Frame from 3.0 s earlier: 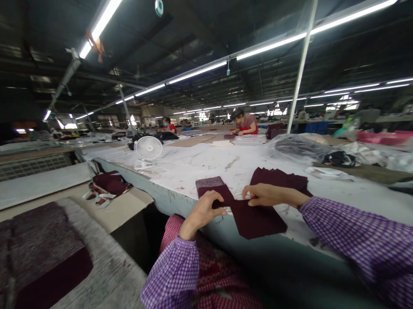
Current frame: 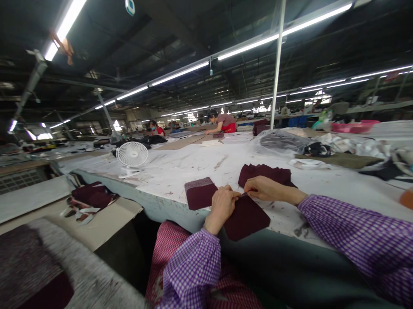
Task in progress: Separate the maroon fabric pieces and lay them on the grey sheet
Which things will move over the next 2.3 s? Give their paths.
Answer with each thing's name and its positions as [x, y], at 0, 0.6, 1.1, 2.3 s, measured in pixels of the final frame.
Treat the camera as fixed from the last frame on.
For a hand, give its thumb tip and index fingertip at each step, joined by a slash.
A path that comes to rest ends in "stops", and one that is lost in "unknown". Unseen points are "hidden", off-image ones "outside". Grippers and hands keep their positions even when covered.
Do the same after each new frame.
left hand: [237, 197]/[242, 196] [235, 197]/[242, 198] [222, 199]/[226, 202] [213, 199]/[218, 202]
right hand: [250, 193]/[248, 196] [252, 195]/[240, 197] [252, 198]/[242, 205] [245, 196]/[225, 199]

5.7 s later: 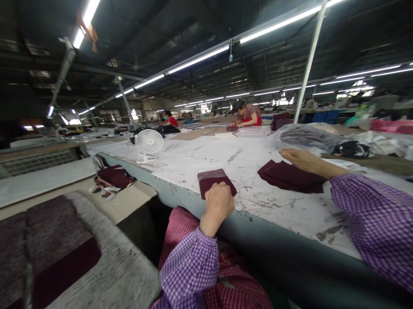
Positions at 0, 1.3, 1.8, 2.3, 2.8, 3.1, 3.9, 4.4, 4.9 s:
maroon fabric piece: [215, 182] [176, 181] [217, 182] [255, 203] [264, 214] [264, 214] [264, 214] [263, 213] [261, 214]
left hand: [228, 195]/[230, 197] [160, 178]/[157, 181] [223, 190]/[223, 189] [241, 185]/[243, 181] [253, 193]/[259, 193] [254, 192]/[259, 194] [254, 192]/[262, 194] [243, 193]/[248, 195] [239, 193]/[244, 195]

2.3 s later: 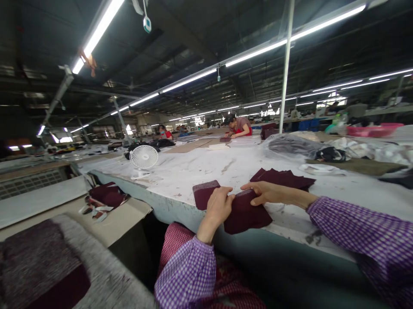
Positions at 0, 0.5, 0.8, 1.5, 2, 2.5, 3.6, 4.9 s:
maroon fabric piece: [247, 212] [257, 222] [257, 223] [257, 222] [255, 222] [253, 222] [250, 223] [288, 190]
left hand: [233, 196]/[235, 191] [246, 202]/[251, 202] [246, 202]/[251, 202] [246, 201]/[255, 203] [236, 203]/[242, 205] [232, 203]/[238, 205] [223, 204]/[228, 207] [213, 199]/[217, 202]
right hand: [250, 204]/[239, 190] [261, 196]/[258, 198] [260, 198]/[256, 199] [265, 199]/[259, 201] [260, 203]/[254, 209] [264, 204]/[245, 206] [254, 203]/[234, 205] [283, 179]/[279, 176]

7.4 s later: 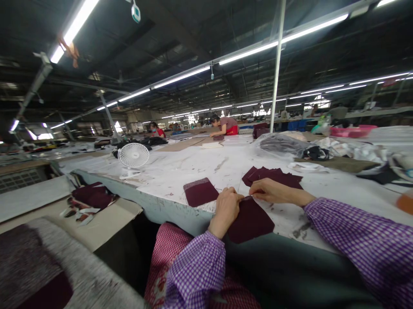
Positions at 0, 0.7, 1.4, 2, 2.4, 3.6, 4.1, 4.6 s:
maroon fabric piece: [250, 220] [249, 220] [245, 220] [244, 219] [244, 220] [273, 180] [265, 182] [274, 179]
maroon fabric piece: [201, 191] [201, 191] [201, 191] [201, 191] [201, 191] [200, 189] [203, 189] [175, 188]
left hand: [240, 198]/[246, 201] [239, 200]/[247, 201] [225, 200]/[229, 203] [218, 201]/[221, 202] [212, 200]/[215, 200] [200, 192]/[203, 192] [191, 188]/[194, 189] [169, 193]/[170, 189]
right hand: [254, 195]/[252, 199] [260, 194]/[247, 197] [255, 202]/[236, 204] [249, 199]/[231, 204] [240, 200]/[222, 202] [270, 173]/[266, 172] [250, 174]/[247, 167] [200, 193]/[199, 192]

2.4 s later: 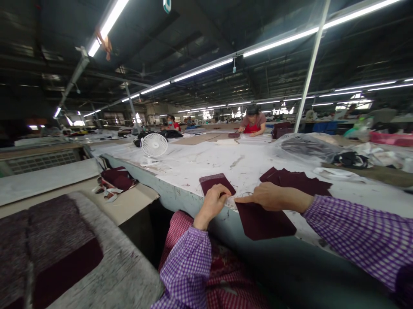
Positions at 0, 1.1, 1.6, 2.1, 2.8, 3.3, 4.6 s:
maroon fabric piece: [265, 219] [297, 183] [288, 184] [300, 182] stops
maroon fabric piece: [216, 183] [218, 183] [220, 183] [193, 179] [247, 193] [263, 221] [266, 217]
left hand: [228, 195]/[232, 196] [216, 186]/[219, 187] [208, 181]/[210, 182] [186, 183]/[188, 179] [244, 201]/[246, 203] [259, 197]/[259, 191] [254, 197]/[264, 200]
right hand: [258, 199]/[239, 198] [292, 176]/[288, 174] [270, 174]/[266, 167] [216, 187]/[214, 185] [242, 192]/[241, 180] [263, 203]/[249, 187] [281, 196]/[270, 198]

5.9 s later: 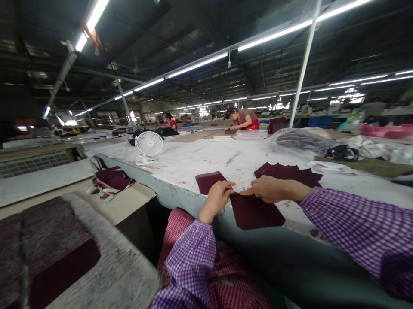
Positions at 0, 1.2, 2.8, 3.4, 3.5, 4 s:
maroon fabric piece: [256, 211] [256, 210] [293, 178] stops
maroon fabric piece: [209, 181] [209, 181] hidden [204, 183] [205, 180] [201, 180]
left hand: [232, 190]/[236, 187] [223, 190]/[223, 186] unknown
right hand: [260, 193]/[243, 197] [252, 193]/[238, 191] [213, 187]/[209, 183] [210, 173]/[200, 171] [214, 170]/[207, 170] [202, 172]/[205, 175]

